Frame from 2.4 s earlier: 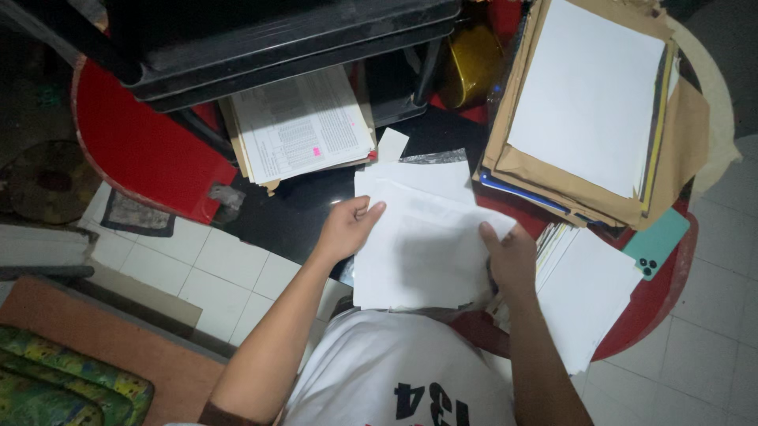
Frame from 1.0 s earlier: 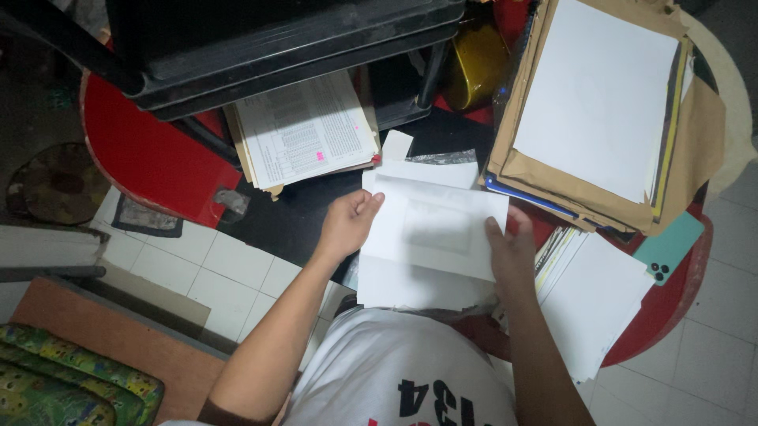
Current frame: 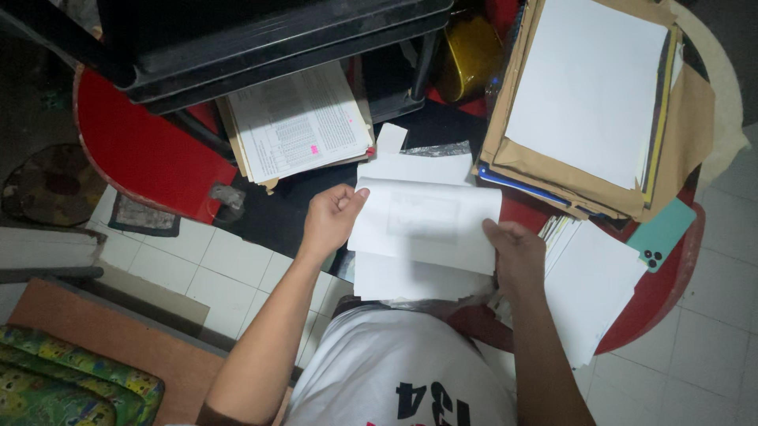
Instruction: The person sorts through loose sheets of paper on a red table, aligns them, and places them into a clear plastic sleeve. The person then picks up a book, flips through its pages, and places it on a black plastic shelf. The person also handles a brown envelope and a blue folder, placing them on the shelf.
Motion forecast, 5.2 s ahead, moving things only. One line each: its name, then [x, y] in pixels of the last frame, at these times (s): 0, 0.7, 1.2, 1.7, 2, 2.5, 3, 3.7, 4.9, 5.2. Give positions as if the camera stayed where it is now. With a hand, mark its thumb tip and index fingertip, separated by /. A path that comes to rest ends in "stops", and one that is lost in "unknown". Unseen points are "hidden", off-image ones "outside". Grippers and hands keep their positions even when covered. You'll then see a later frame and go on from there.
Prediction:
white sheet with ID card photocopy: [424, 225] [422, 227] [424, 227] [404, 247] [442, 283] [436, 275] [412, 262] [526, 271] [585, 286] [585, 286]
left hand: [365, 193]/[358, 211] [361, 199]/[356, 204] [360, 206]/[351, 191] [390, 231]/[384, 226] [415, 247]/[412, 244] [400, 233]/[390, 235] [359, 187]/[356, 202] [543, 239]/[538, 234] [460, 296]/[467, 257] [463, 294]/[466, 256]
right hand: [488, 223]/[484, 228] [483, 235]/[482, 240] [485, 233]/[486, 233] [450, 255]/[492, 194] [427, 250]/[430, 242] [433, 220]/[434, 223] [491, 227]/[490, 232] [702, 228]/[696, 224] [588, 302]/[603, 295] [541, 293]/[554, 283]

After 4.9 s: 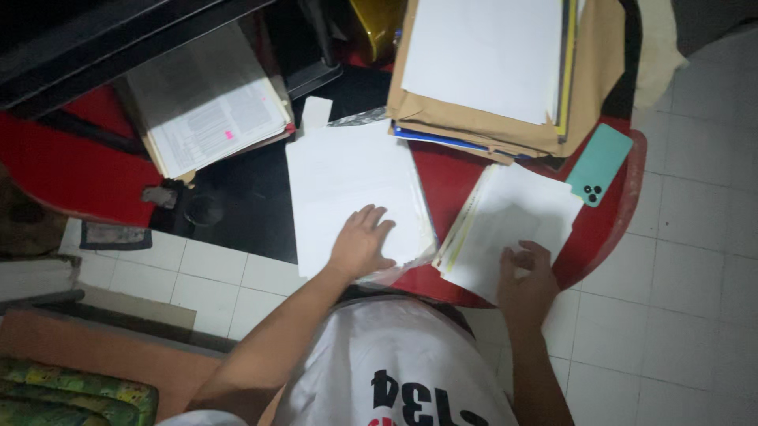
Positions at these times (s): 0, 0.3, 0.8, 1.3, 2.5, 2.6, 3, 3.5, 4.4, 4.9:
white printed text sheet: [353, 193] [353, 193] [345, 201] [320, 207] [351, 218] [351, 210] [353, 199] [352, 203] [403, 234] [502, 234]
left hand: [389, 264]/[391, 225] [393, 262]/[392, 224] [361, 238]/[354, 243] [226, 215]/[228, 208] [268, 205]/[261, 214] [262, 201]/[256, 208] [276, 197]/[270, 203] [323, 233]/[295, 181] [331, 232]/[334, 219] [451, 232]/[443, 234]
right hand: [506, 252]/[522, 243] [456, 250]/[470, 238] [404, 246]/[420, 223] [397, 225]/[397, 211] [392, 212]/[404, 213] [393, 211]/[404, 211] [375, 198]/[395, 203] [359, 199]/[362, 198] [456, 192]/[457, 202] [623, 210]/[618, 204]

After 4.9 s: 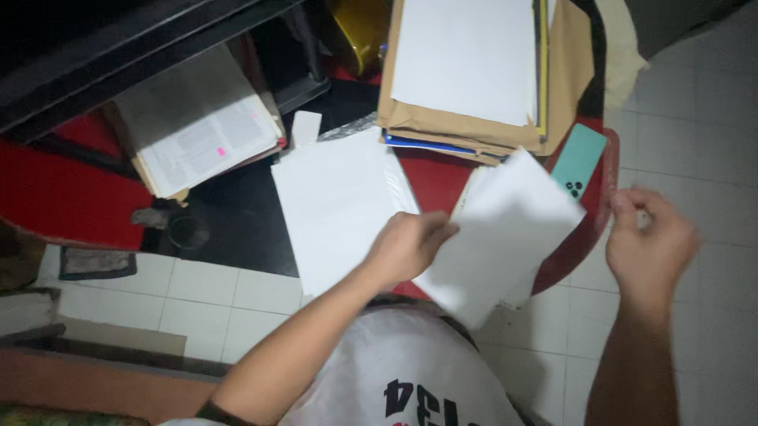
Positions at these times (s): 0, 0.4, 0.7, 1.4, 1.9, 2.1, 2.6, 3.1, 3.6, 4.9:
white printed text sheet: [500, 234] [519, 241] [497, 239] stops
white printed letter sheet: [341, 207] [341, 207] [341, 207] [341, 207] [341, 207] [341, 207] [335, 211] [339, 210] [337, 214] [323, 206]
left hand: [452, 233]/[444, 235] [475, 243]/[466, 236] [382, 272]/[381, 254] [364, 285]/[364, 256] [367, 282]/[360, 248] [366, 281]/[361, 249] [369, 260]/[365, 242] [362, 254]/[356, 260] [348, 256]/[351, 251] [337, 247]/[340, 233]
right hand: [614, 205]/[609, 199] [524, 253]/[554, 242] [529, 257]/[569, 239] [395, 274]/[408, 263] [382, 261]/[403, 250] [382, 260]/[405, 246] [379, 234]/[377, 240] [382, 234]/[387, 229] [359, 243]/[355, 233] [376, 234]/[382, 206]

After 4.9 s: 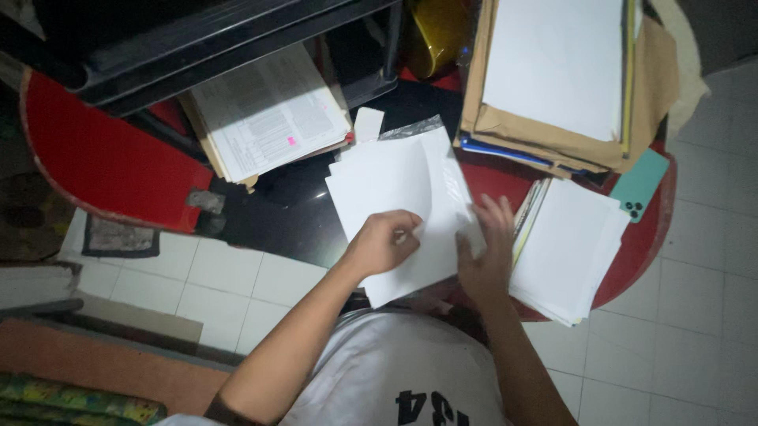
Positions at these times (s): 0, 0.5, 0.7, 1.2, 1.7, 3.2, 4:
white printed letter sheet: [385, 201] [409, 222] [402, 207] [415, 234] [404, 191] [409, 248] [546, 247]
left hand: [417, 244]/[420, 230] [348, 222]/[348, 210] [295, 179]/[296, 168] [348, 209]/[341, 219] [419, 203]/[414, 217] [426, 200]/[417, 201] [513, 247]/[514, 241]
right hand: [457, 235]/[470, 207] [475, 239]/[480, 234] [496, 219]/[489, 205] [474, 224]/[481, 228] [408, 238]/[418, 215] [428, 205]/[432, 181] [629, 204]/[621, 215]

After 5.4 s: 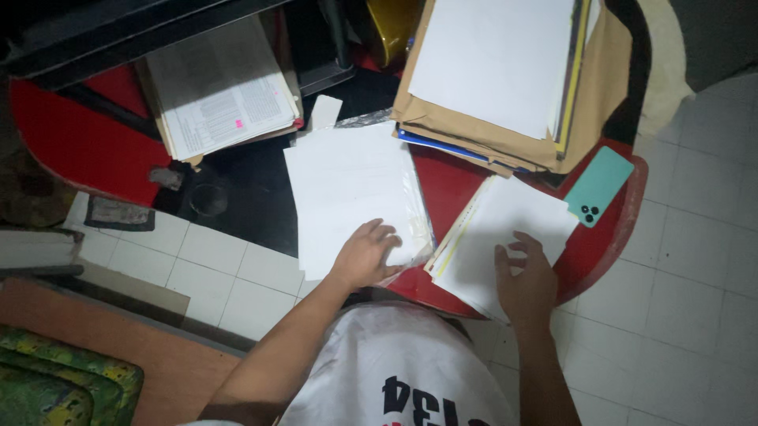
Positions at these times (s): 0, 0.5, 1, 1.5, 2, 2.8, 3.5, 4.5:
white sheet with signature lines: [349, 195] [347, 218] [346, 195] [323, 169] [346, 206] [340, 212] [386, 266] [507, 243]
left hand: [397, 269]/[395, 245] [290, 216]/[289, 206] [241, 182]/[250, 184] [291, 191]/[289, 198] [262, 166]/[289, 159] [270, 172]/[286, 169] [341, 219]/[355, 222] [478, 251]/[462, 229]
right hand: [499, 249]/[518, 234] [381, 235]/[391, 224] [388, 205]/[388, 203] [300, 222]/[315, 198] [329, 216]/[331, 209] [333, 215]/[336, 219] [406, 233]/[390, 218] [535, 210]/[528, 209]

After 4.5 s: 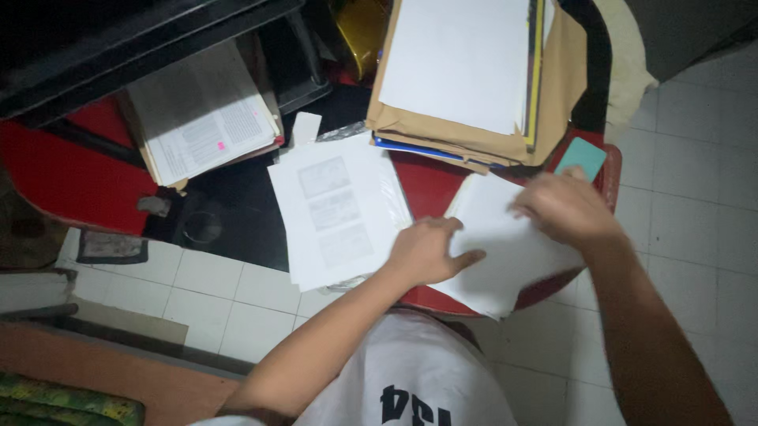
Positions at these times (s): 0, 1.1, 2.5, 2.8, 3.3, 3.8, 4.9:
white sheet with signature lines: [503, 243] [517, 265] [529, 281] [512, 266] [512, 255] [506, 246] [498, 247]
stack of folded papers: [500, 246] [513, 266] [523, 282] [506, 266] [508, 255] [503, 247] [494, 249]
left hand: [473, 251]/[456, 230] [501, 259]/[469, 226] [501, 274]/[473, 247] [484, 258]/[452, 233] [486, 226]/[457, 207] [483, 215]/[456, 203] [378, 271]/[362, 228]
right hand: [526, 207]/[519, 207] [515, 271]/[518, 259] [535, 298]/[541, 287] [516, 267]/[520, 263] [520, 255]/[550, 261] [507, 260]/[536, 255] [379, 247]/[392, 247]

